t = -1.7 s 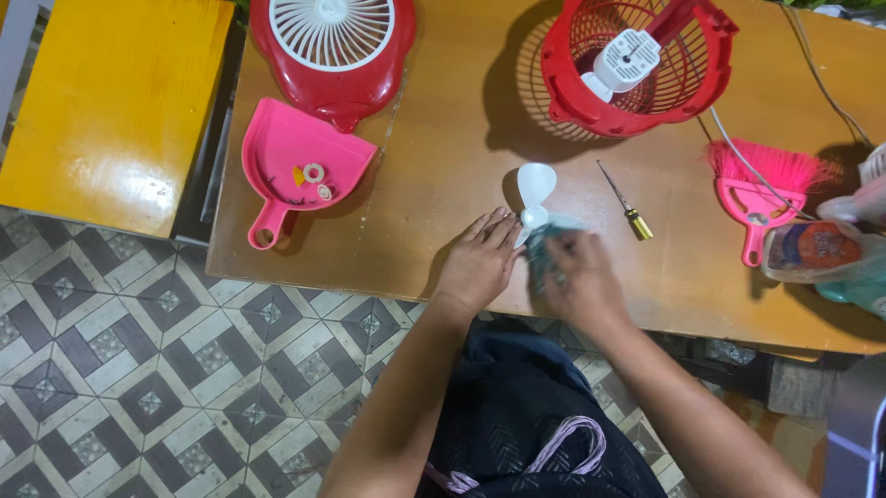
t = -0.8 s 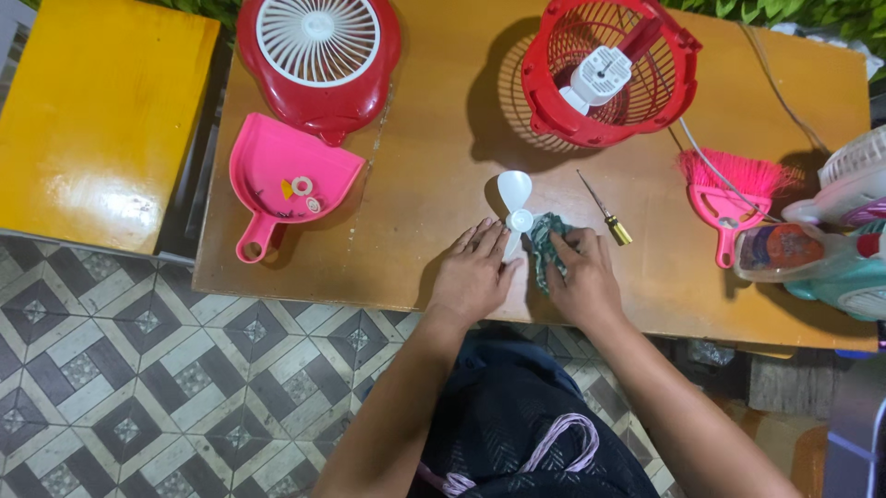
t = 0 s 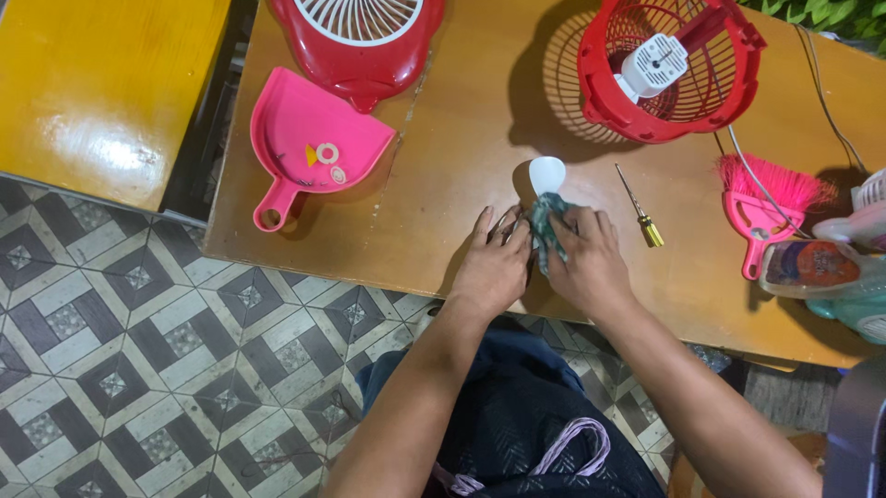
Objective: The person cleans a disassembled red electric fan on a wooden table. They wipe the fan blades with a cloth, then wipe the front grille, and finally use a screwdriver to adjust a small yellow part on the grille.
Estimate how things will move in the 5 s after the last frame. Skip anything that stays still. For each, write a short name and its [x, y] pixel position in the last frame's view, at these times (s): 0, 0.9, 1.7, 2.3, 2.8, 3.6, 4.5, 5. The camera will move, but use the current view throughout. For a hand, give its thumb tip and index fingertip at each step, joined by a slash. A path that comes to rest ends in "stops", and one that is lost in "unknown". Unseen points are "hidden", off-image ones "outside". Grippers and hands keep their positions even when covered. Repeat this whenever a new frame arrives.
white three-blade fan propeller: [544, 191] [543, 198] [551, 223] [537, 209] [522, 218] [505, 226] stops
green checked cloth: [548, 225] [554, 222] [597, 227] [564, 241] [641, 285] [567, 239] [543, 236] [562, 227]
left hand: [528, 256]/[524, 232] [532, 258]/[528, 228] [530, 239]/[552, 193] [524, 234]/[527, 195] [501, 218]/[523, 231] [515, 255]/[499, 202] [500, 238]/[505, 202] [505, 242]/[505, 206]
right hand: [556, 250]/[553, 215] [560, 241]/[564, 209] [593, 248]/[601, 219] [567, 280]/[560, 246] [650, 289]/[649, 263] [570, 255]/[573, 222] [527, 279]/[525, 239] [545, 259]/[556, 224]

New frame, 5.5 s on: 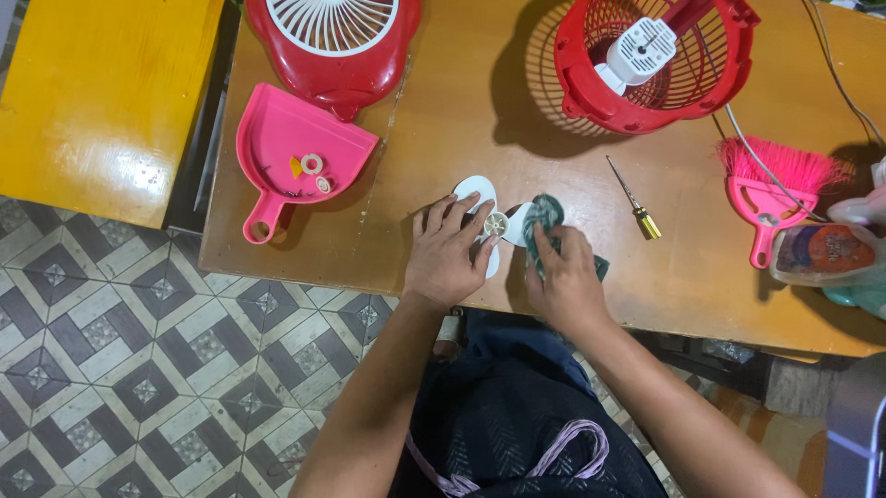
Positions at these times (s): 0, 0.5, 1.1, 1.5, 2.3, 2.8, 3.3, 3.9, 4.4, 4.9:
white three-blade fan propeller: [496, 224] [502, 233] [501, 234] [499, 232] [500, 226] [493, 218] [499, 202] [505, 203] [504, 205] [497, 199]
green checked cloth: [544, 227] [523, 241] [555, 246] [537, 240] [574, 236] [570, 225] [527, 221] [546, 231] [553, 225] [529, 210]
left hand: [494, 242]/[490, 206] [504, 255]/[490, 211] [501, 251]/[487, 222] [497, 250]/[483, 218] [501, 246]/[485, 222] [482, 252]/[466, 195] [498, 242]/[497, 198] stops
right hand: [530, 261]/[536, 225] [517, 272]/[520, 239] [538, 283]/[535, 249] [531, 283]/[523, 244] [559, 267]/[562, 237] [554, 260]/[568, 222] [521, 267]/[520, 227] [544, 268]/[545, 233] [548, 268]/[545, 234] [537, 249]/[525, 206]

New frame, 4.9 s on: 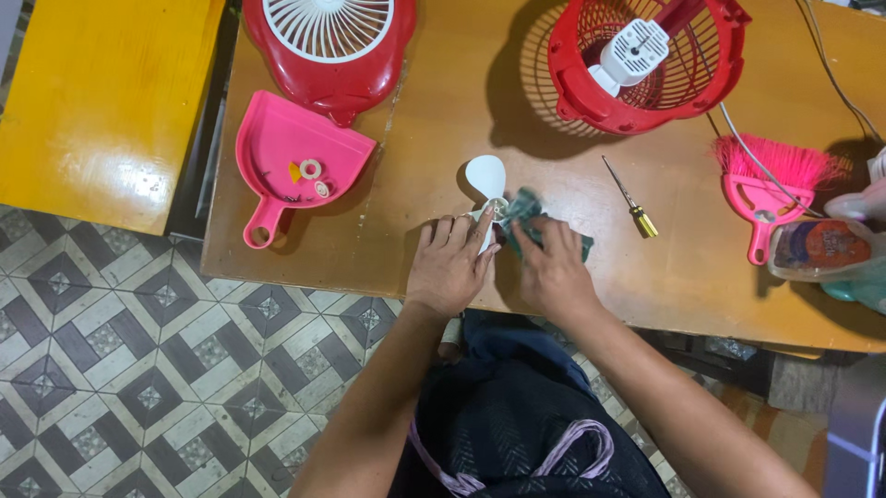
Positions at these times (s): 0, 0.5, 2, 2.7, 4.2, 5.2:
white three-blade fan propeller: [494, 208] [492, 208] [684, 73] [677, 29] [649, 47] [653, 49]
green checked cloth: [526, 219] [528, 218] [598, 265] stops
left hand: [494, 251]/[488, 207] [489, 252]/[483, 208] [548, 168]/[557, 196] [599, 120]/[598, 123] [592, 123]/[586, 128] [587, 130]/[586, 141]
right hand: [534, 257]/[522, 214] [535, 263]/[521, 225] [690, 84]/[708, 71] [687, 33]/[673, 13] [654, 65]/[651, 34] [737, 28]/[728, 2]

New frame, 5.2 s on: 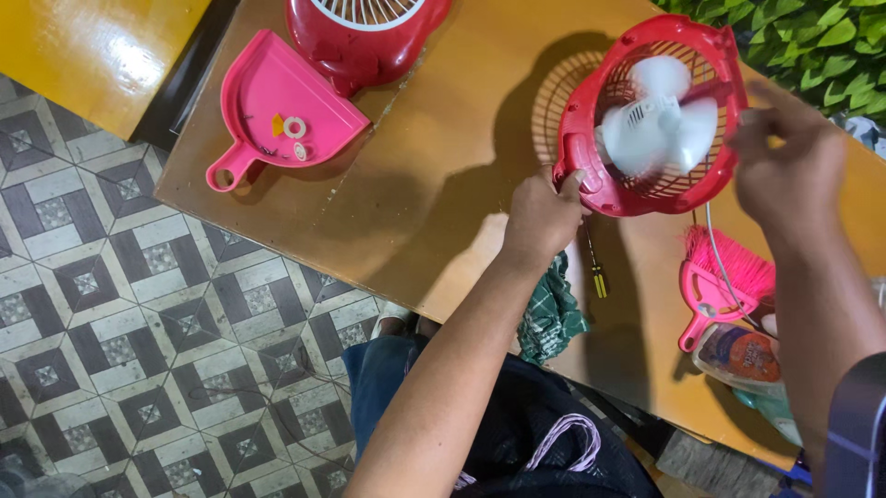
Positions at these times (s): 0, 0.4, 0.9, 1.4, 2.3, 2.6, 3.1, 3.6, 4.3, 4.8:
left hand: [579, 176]/[575, 184] [584, 176]/[576, 184] [582, 172]/[576, 180] [577, 169]/[562, 176] [577, 172]/[569, 179] [575, 168]/[570, 177] [579, 172]/[565, 180] [575, 180]/[567, 185] [564, 167]/[556, 177] [409, 252]/[414, 258]
right hand: [749, 125]/[749, 95] [656, 131]/[674, 106] [648, 104]/[675, 121] [697, 92]/[713, 78] [689, 187]/[697, 170] [665, 122]/[680, 102] [657, 141]/[689, 115] [671, 94]/[708, 114] [673, 293]/[649, 282] [610, 348]/[612, 337]

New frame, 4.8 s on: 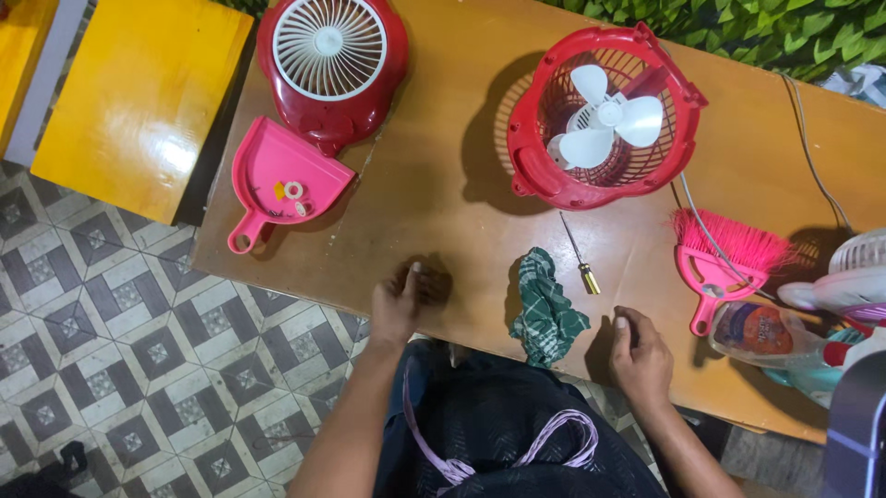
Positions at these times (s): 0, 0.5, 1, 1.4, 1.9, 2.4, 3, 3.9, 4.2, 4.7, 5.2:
white three-blade fan propeller: [609, 115] [611, 104] [598, 108] [598, 108] [598, 108] [598, 108] [541, 142] [493, 176] [495, 172] [489, 180] [501, 172]
red fan cage with white motor: [604, 118] [604, 118] [604, 118] [604, 118] [604, 118] [604, 118] [537, 148] [489, 178] stops
left hand: [416, 268]/[423, 274] [434, 273]/[442, 279] [439, 278]/[446, 281] [448, 279]/[454, 282] [448, 272]/[453, 279] [493, 219]/[497, 220] [475, 184]/[481, 190] [445, 200]/[431, 209] stops
right hand: [621, 322]/[623, 312] [658, 100]/[688, 58] [694, 221]/[680, 219] [632, 286]/[638, 276] [613, 287]/[626, 276] [588, 278]/[601, 272] [551, 308]/[564, 282] [587, 164]/[575, 155] [562, 174]/[563, 155] [504, 195]/[493, 161] [493, 174]/[528, 155]

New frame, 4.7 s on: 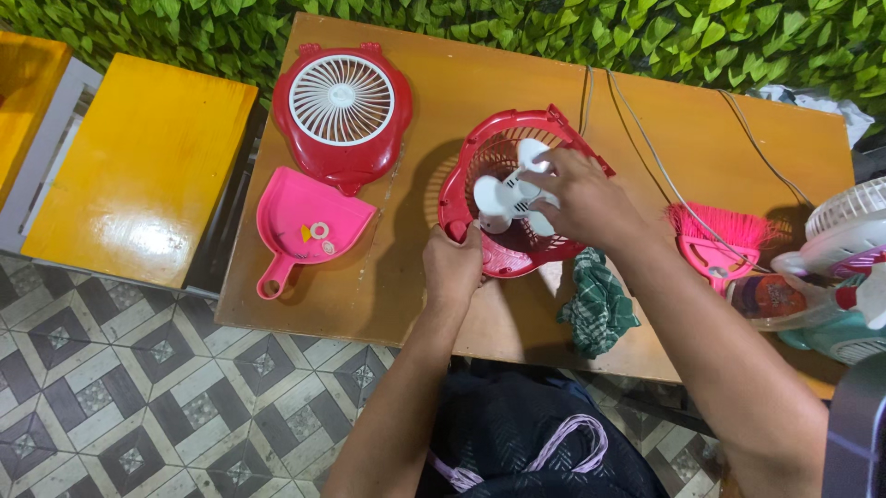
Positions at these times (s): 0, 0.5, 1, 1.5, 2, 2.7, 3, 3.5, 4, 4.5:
white three-blade fan propeller: [526, 191] [529, 187] [529, 187] [528, 188] [527, 184] [527, 186] [537, 188] [582, 164] stops
red fan cage with white motor: [523, 192] [522, 192] [521, 193] [521, 192] [521, 190] [524, 189] [531, 185] [581, 177] [585, 174] [582, 164]
left hand: [476, 220]/[461, 234] [478, 221]/[461, 231] [477, 224]/[459, 233] [477, 222]/[461, 232] [475, 220]/[459, 231] [483, 216]/[468, 233] [502, 184]/[489, 205] [547, 193]/[521, 167] [594, 214]/[516, 157] [634, 224]/[554, 142]
right hand: [536, 207]/[523, 177] [520, 192]/[547, 174] [521, 194]/[547, 179] [523, 194]/[547, 180] [522, 190]/[547, 178] [524, 216]/[535, 152] [536, 200]/[545, 173] [582, 167]/[566, 161] [582, 170]/[561, 161] [586, 171]/[569, 161]

